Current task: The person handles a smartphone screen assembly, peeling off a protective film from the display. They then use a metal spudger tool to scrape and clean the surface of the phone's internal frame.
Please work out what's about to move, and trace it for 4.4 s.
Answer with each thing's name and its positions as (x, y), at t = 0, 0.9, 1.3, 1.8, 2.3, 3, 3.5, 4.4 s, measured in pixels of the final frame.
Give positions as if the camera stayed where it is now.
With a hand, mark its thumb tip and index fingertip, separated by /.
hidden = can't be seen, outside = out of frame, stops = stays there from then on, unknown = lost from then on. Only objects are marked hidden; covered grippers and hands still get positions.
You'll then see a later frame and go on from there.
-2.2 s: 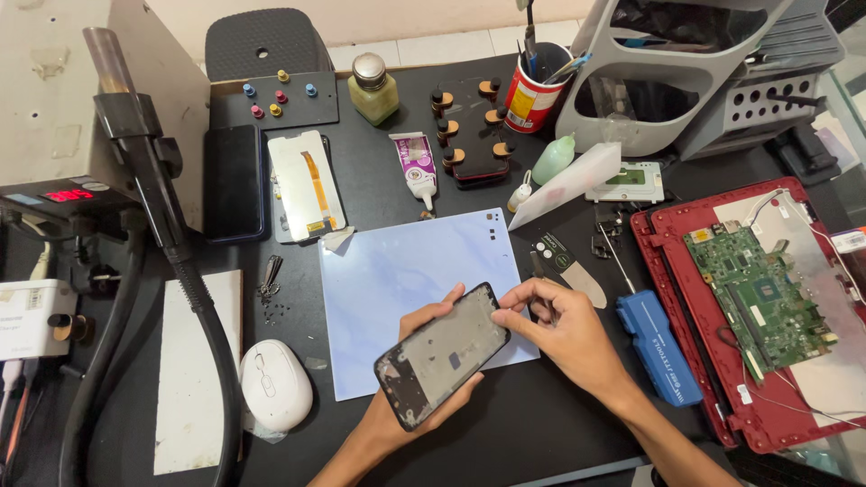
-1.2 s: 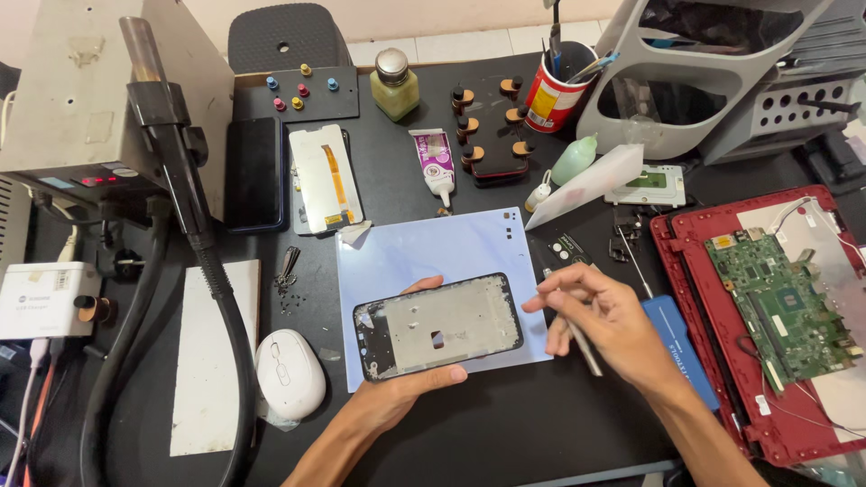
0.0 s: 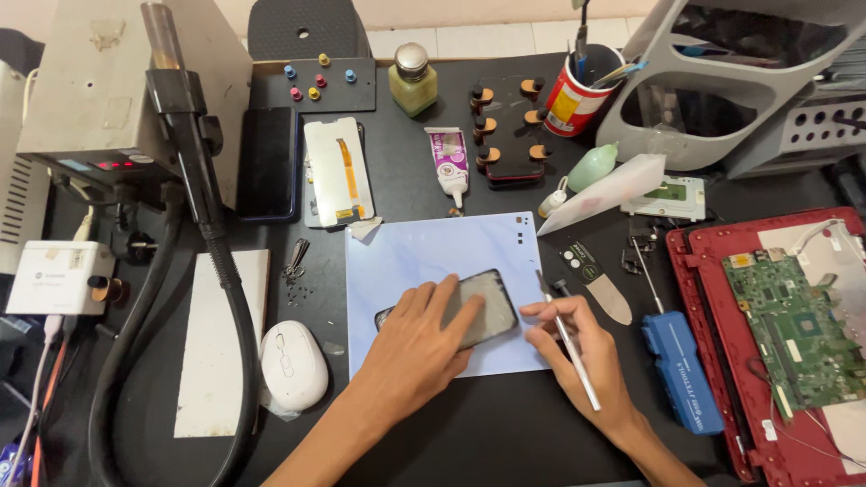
black smartphone frame with grey metal plate: (448, 317) (442, 323) (442, 325) (442, 324) (439, 327) stops
metal spudger with silver handle: (570, 344) (545, 373) stops
right hand: (537, 334)/(545, 321) (524, 357)/(528, 341) (526, 366)/(526, 350) (517, 358)/(516, 341) (509, 357)/(514, 344) (512, 357)/(519, 347) (513, 358)/(512, 336) (516, 360)/(522, 348)

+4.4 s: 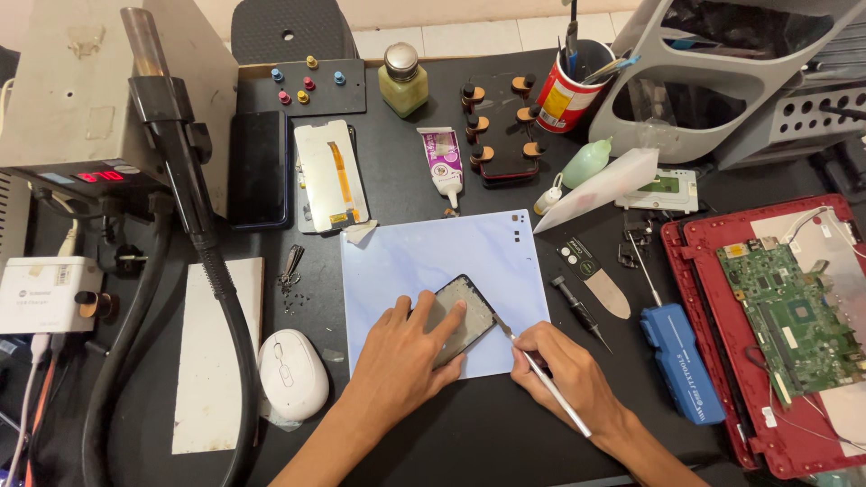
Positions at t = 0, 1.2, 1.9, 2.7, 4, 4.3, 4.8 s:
black smartphone frame with grey metal plate: (434, 335) (433, 334) (433, 335) (435, 337) (258, 364) (239, 367) (239, 365)
metal spudger with silver handle: (543, 376) (536, 378) (534, 374) (535, 370) (392, 381) (373, 364) (371, 353)
white computer mouse: (294, 375) (294, 375) (294, 375) (294, 375) (335, 352) (315, 345) (315, 350)
left hand: (456, 364)/(460, 304) (455, 362)/(457, 304) (453, 363)/(457, 304) (456, 364)/(458, 307) (300, 370)/(248, 328) (282, 367)/(229, 329) (282, 364)/(225, 328)
right hand: (516, 360)/(521, 347) (510, 355)/(515, 344) (509, 356)/(518, 347) (509, 347)/(516, 340) (347, 373)/(347, 321) (338, 355)/(323, 316) (346, 353)/(321, 317)

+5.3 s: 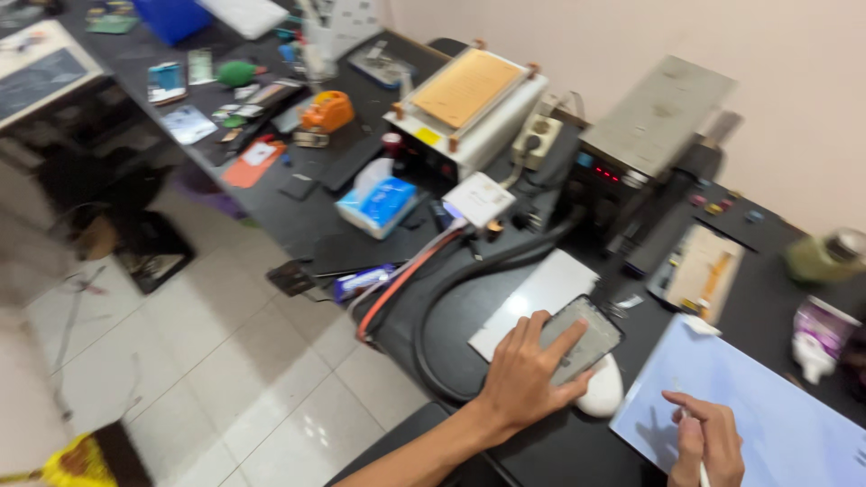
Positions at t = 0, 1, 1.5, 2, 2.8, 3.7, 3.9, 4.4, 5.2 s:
black smartphone frame with grey metal plate: (566, 350) (653, 439) (652, 448) (648, 447) stops
metal spudger with silver handle: (702, 471) outside outside outside outside outside outside outside outside
left hand: (587, 377)/(580, 322) (666, 479)/(680, 421) outside/(682, 433) (655, 486)/(677, 434) stops
right hand: (685, 414)/(673, 397) outside outside outside outside outside outside outside (706, 478)/(724, 480)

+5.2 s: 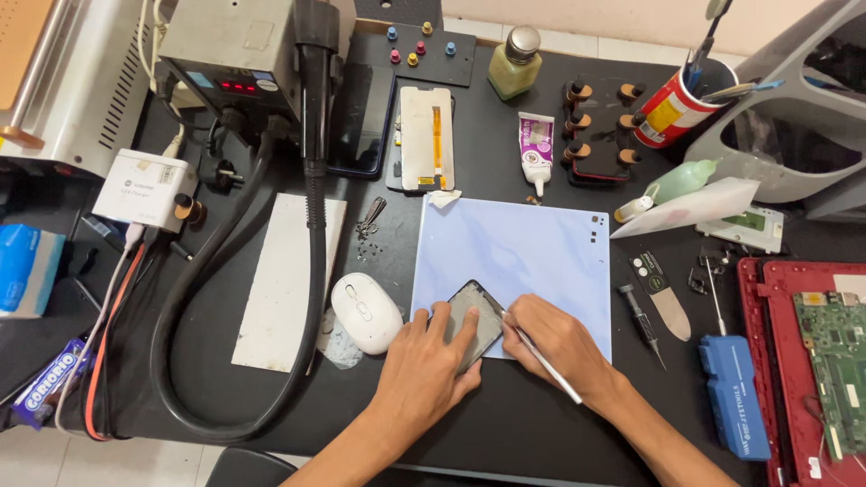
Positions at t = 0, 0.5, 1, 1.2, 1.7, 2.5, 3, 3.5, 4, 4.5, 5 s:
metal spudger with silver handle: (537, 354) (540, 360) (564, 358) (569, 367) (564, 370) (559, 366) (551, 359) (538, 347) (546, 352) (547, 357) (549, 376)
right hand: (506, 332)/(516, 327) (508, 339)/(520, 333) (534, 342)/(540, 333) (532, 348)/(541, 337) (527, 350)/(534, 336) (524, 348)/(528, 333) (515, 339)/(522, 325) (508, 329)/(514, 316) (513, 335)/(521, 323) (510, 333)/(516, 321) (518, 357)/(522, 345)

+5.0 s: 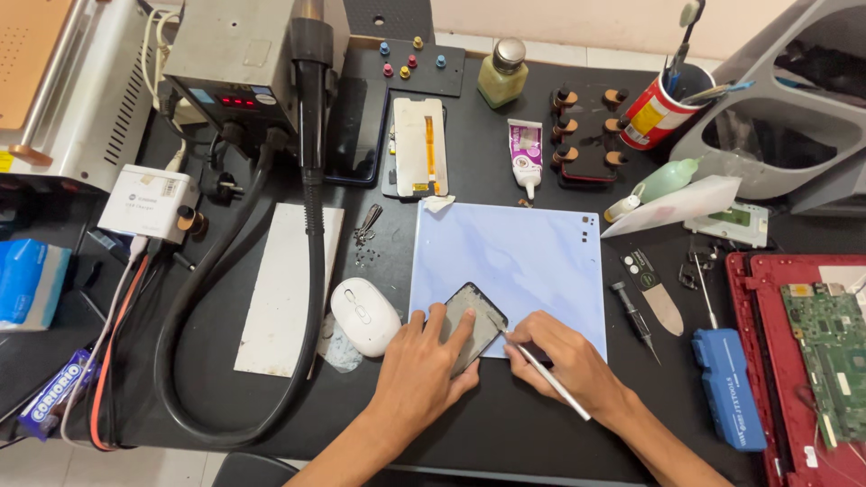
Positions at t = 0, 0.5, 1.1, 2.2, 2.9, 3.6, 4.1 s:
metal spudger with silver handle: (541, 369) (549, 371) (526, 352) (523, 345) (523, 344) (532, 302) (512, 315)
right hand: (511, 352)/(515, 340) (516, 348)/(521, 335) (497, 332)/(508, 324) (494, 327)/(504, 319) (495, 325)/(502, 315) (488, 297)/(490, 287) (488, 300)/(496, 296)

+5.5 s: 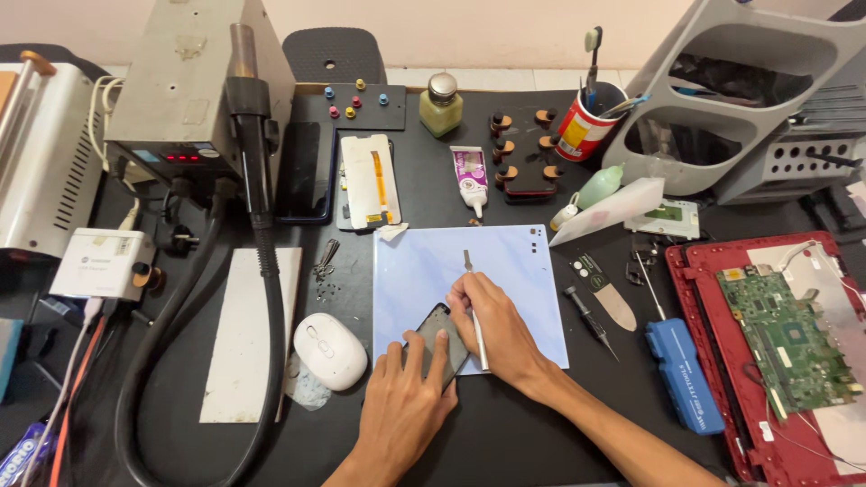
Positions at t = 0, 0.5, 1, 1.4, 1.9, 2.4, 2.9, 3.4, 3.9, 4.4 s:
black smartphone frame with grey metal plate: (428, 360) (424, 353) (426, 354) (423, 350) (461, 349) (486, 340) (471, 338) stops
metal spudger with silver handle: (476, 311) (487, 244) (365, 269) (498, 291) (575, 301) (580, 345) (593, 357) (557, 378) (553, 368) (553, 367)
left hand: (447, 384)/(438, 332) (445, 377)/(430, 326) (450, 377)/(432, 327) (447, 374)/(432, 324) (481, 374)/(473, 324) (510, 365)/(507, 307) (498, 362)/(486, 305) stops
right hand: (450, 301)/(458, 299) (459, 227)/(469, 225) (345, 277)/(344, 271) (466, 287)/(478, 285) (552, 281)/(552, 272) (560, 320)/(547, 311) (541, 345)/(560, 336) (532, 362)/(534, 347) (527, 350)/(535, 338) (526, 351)/(536, 341)

